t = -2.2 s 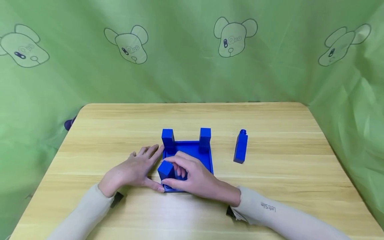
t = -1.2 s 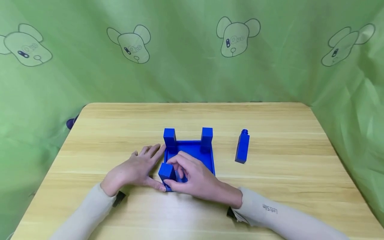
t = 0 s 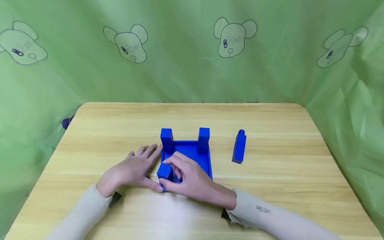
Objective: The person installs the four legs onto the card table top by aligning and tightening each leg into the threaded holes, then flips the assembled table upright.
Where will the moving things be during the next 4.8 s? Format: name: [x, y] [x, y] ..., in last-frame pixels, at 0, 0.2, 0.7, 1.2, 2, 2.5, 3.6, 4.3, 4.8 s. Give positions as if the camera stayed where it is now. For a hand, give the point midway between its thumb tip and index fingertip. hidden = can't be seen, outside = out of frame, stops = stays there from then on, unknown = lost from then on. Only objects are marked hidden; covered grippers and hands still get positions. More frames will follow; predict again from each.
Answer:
right hand: [171, 173] [171, 175] [176, 176] [170, 173] [174, 178] [174, 179] [226, 158] [248, 152] [250, 149]

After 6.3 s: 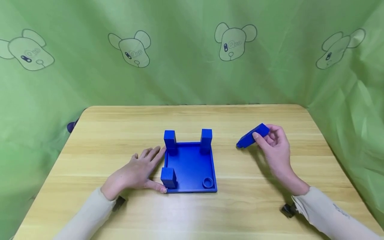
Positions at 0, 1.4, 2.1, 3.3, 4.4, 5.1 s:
blue table leg: [253, 136] [218, 167] [213, 173] stops
right hand: [267, 131] [231, 157] [223, 166] [217, 173] stops

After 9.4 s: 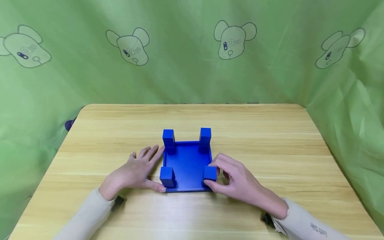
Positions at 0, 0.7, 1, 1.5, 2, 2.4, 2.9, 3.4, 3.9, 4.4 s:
blue square table top: [188, 167] [188, 167] [188, 167] [188, 167] [188, 167] [188, 167] [188, 167] [190, 165] [189, 160] [189, 159]
blue table leg: [167, 177] [167, 177] [167, 177] [167, 177] [167, 177] [167, 177] [167, 178] [169, 177] [169, 180] [167, 190]
blue table leg: [209, 176] [211, 176] [211, 177] [211, 177] [210, 177] [210, 177] [210, 177] [212, 176] [212, 179] [212, 189]
left hand: [175, 165] [175, 166] [175, 166] [175, 166] [172, 162] [174, 159] [178, 162] [178, 159] [177, 150] [174, 153]
right hand: [214, 176] [216, 177] [215, 177] [214, 176] [228, 160] [221, 157] [216, 159] [220, 155] stops

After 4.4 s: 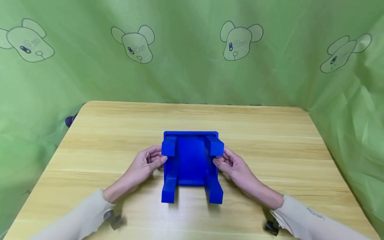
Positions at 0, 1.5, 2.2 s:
blue square table top: [191, 159] [196, 149] [195, 147]
blue table leg: [214, 190] [206, 173] hidden
right hand: [222, 154] [236, 147] [233, 150]

